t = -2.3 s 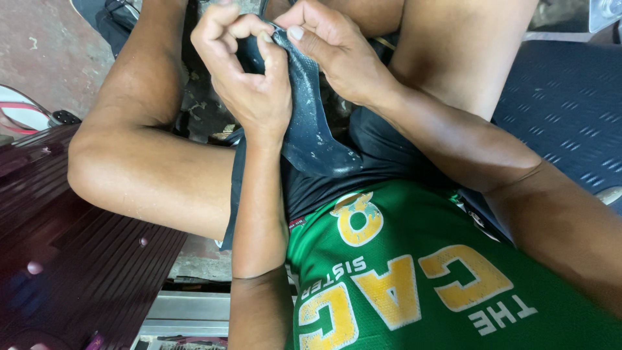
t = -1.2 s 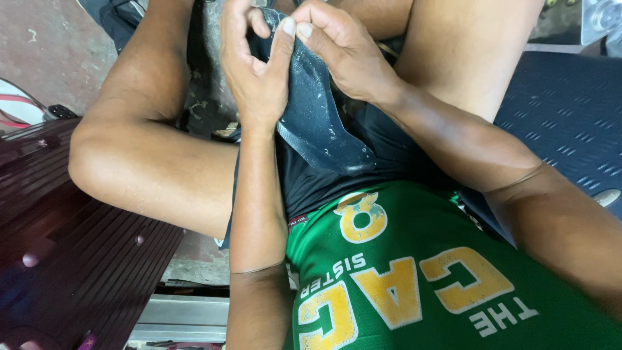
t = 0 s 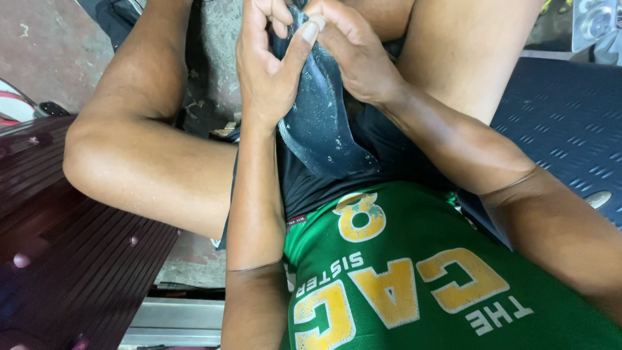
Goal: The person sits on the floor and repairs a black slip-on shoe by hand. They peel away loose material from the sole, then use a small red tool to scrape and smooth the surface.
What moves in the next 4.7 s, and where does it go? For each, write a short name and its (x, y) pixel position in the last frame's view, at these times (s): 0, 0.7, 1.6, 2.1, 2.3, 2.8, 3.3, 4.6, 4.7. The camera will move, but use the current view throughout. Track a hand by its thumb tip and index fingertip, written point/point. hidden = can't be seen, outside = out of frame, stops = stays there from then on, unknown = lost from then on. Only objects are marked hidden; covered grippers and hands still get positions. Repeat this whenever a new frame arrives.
black rubber shoe sole: (317, 103) (320, 104) (317, 96) (315, 107) (312, 102) (302, 106) (306, 106) stops
left hand: (314, 26)/(285, 26) (302, 24)/(288, 25) (300, 34)/(292, 35) (295, 46)/(284, 40) (294, 50)/(283, 45) (282, 54)/(275, 55) (280, 63)/(274, 61) (274, 58)/(275, 52) (269, 57)/(279, 51)
right hand: (303, 17)/(293, 29) (302, 17)/(296, 33) (313, 27)/(313, 29) (306, 42)/(303, 39) (309, 40)/(305, 42) (294, 52)/(294, 54) (297, 58)/(298, 55) (278, 47)/(281, 59) (279, 47)/(282, 58)

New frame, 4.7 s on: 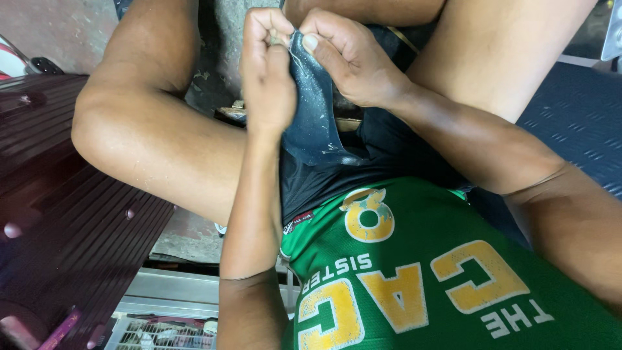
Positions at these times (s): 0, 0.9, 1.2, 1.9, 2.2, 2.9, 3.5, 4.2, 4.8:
left hand: (279, 42)/(289, 37) (277, 37)/(272, 36) (286, 33)/(279, 34) (282, 32)/(271, 29) (283, 30)/(273, 30) (281, 42)/(275, 40) (296, 35)/(285, 27) (283, 29)/(279, 34) (275, 24)/(259, 17)
right hand: (292, 34)/(293, 45) (302, 38)/(304, 39) (305, 32)/(304, 37) (307, 32)/(295, 32) (306, 32)/(298, 31) (303, 53)/(299, 40) (308, 39)/(300, 35) (299, 38)/(292, 36) (295, 35)/(290, 30)

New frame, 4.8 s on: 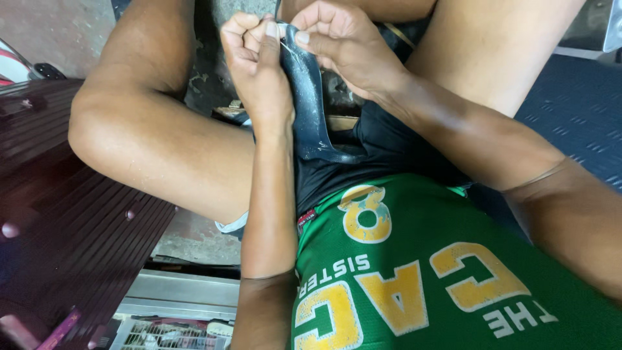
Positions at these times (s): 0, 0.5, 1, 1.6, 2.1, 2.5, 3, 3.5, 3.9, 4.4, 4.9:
black rubber shoe sole: (306, 97) (307, 94) (315, 99) (315, 93) (327, 94) (305, 92) (301, 99) (316, 102) (307, 93) (312, 96) (304, 93)
left hand: (271, 20)/(254, 13) (280, 14)/(277, 9) (282, 27)/(276, 29) (282, 31)/(278, 34) (284, 23)/(278, 19) (250, 10)/(252, 16) (277, 6)/outside (269, 17)/(261, 18) (265, 21)/(262, 24) (267, 8)/(263, 12) outside
right hand: (291, 32)/(286, 27) (293, 33)/(291, 26) (298, 42)/(295, 32) (303, 28)/(297, 32) (297, 19)/(291, 23) (285, 18)/(285, 31) (286, 7)/(289, 24) (294, 16)/(287, 16) (290, 10)/(291, 29) (289, 9)/(286, 15) (284, 10)/(291, 23)

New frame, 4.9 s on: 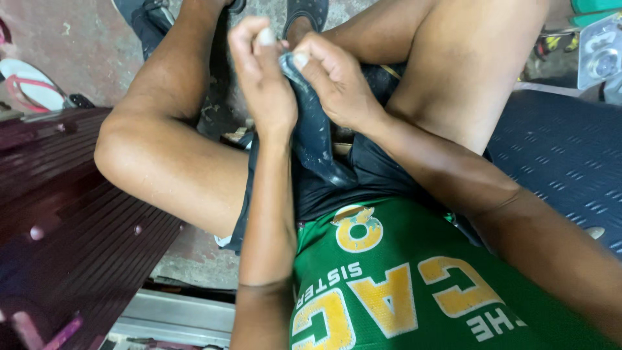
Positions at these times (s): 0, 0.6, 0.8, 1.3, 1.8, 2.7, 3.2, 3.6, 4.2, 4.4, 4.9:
black rubber shoe sole: (311, 122) (308, 124) (312, 133) (313, 171) (308, 178) (298, 139) (295, 97) (305, 95) (311, 81) (298, 75) (306, 94)
left hand: (266, 36)/(264, 24) (278, 55)/(269, 64) (276, 60)/(267, 70) (288, 131)/(274, 133) (279, 140)/(272, 145) (259, 69)/(245, 70) (247, 53)/(254, 36) (294, 57)/(281, 50) (290, 51)/(286, 52) (270, 76)/(268, 72) (268, 28)/(270, 40)
right hand: (296, 54)/(302, 64) (289, 57)/(286, 51) (295, 56)/(286, 50) (303, 97)/(304, 99) (296, 116)/(300, 120) (284, 47)/(278, 60) (295, 15)/(294, 28) (306, 19)/(305, 30) outside/(296, 8) outside (296, 19)/(291, 26)

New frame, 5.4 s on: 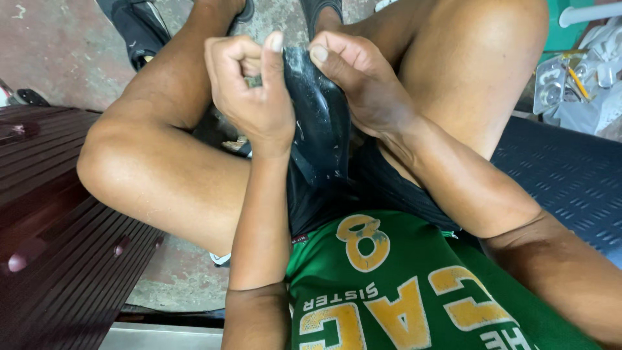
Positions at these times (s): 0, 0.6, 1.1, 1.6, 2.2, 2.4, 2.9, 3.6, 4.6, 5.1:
black rubber shoe sole: (319, 115) (318, 127) (324, 127) (320, 124) (319, 117) (326, 119) (324, 120) (317, 121) (329, 123) (328, 113)
left hand: (277, 38)/(263, 60) (274, 43)/(285, 54) (299, 50)/(294, 63) (300, 48)/(290, 61) (281, 44)/(295, 50) (305, 46)/(302, 50) (275, 39)/(301, 44) (276, 31)/(292, 53) (301, 47)/(306, 45) (301, 62)/(301, 55)
right hand: (318, 54)/(315, 75) (304, 63)/(302, 70) (304, 60)/(304, 72) (303, 59)/(307, 69) (315, 49)/(316, 65) (315, 49)/(317, 69) (308, 48)/(314, 61) (309, 56)/(312, 67) (315, 46)/(317, 63) (330, 44)/(318, 57)

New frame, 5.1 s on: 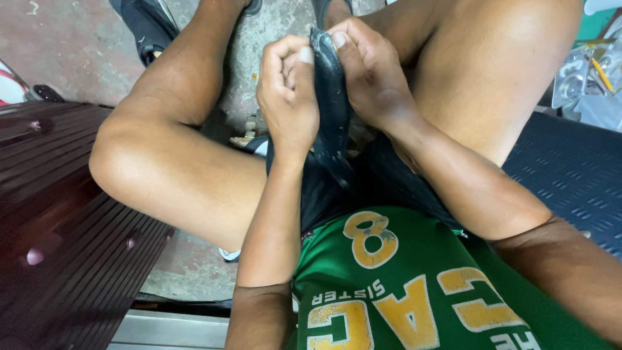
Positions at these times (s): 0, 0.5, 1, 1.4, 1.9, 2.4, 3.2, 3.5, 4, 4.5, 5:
black rubber shoe sole: (332, 107) (322, 101) (310, 125) (315, 138) (302, 136) (304, 136) (294, 137) (292, 134) (285, 129) (287, 131) (294, 133)
left hand: (306, 54)/(305, 47) (302, 62)/(297, 56) (289, 85)/(280, 88) (282, 97)/(274, 101) (277, 93)/(267, 96) (267, 90)/(260, 98) (264, 87)/(250, 93) (257, 86)/(242, 86) (251, 104)/(252, 116) (239, 91)/(219, 95) (266, 82)/(244, 76)
right hand: (335, 36)/(322, 49) (324, 46)/(316, 47) (303, 85)/(295, 78) (304, 81)/(302, 87) (296, 87)/(291, 87) (290, 88)/(282, 83) (283, 77)/(285, 85) (287, 80)/(283, 82) (275, 87)/(277, 86) (278, 85)/(280, 84) (284, 82)/(286, 81)

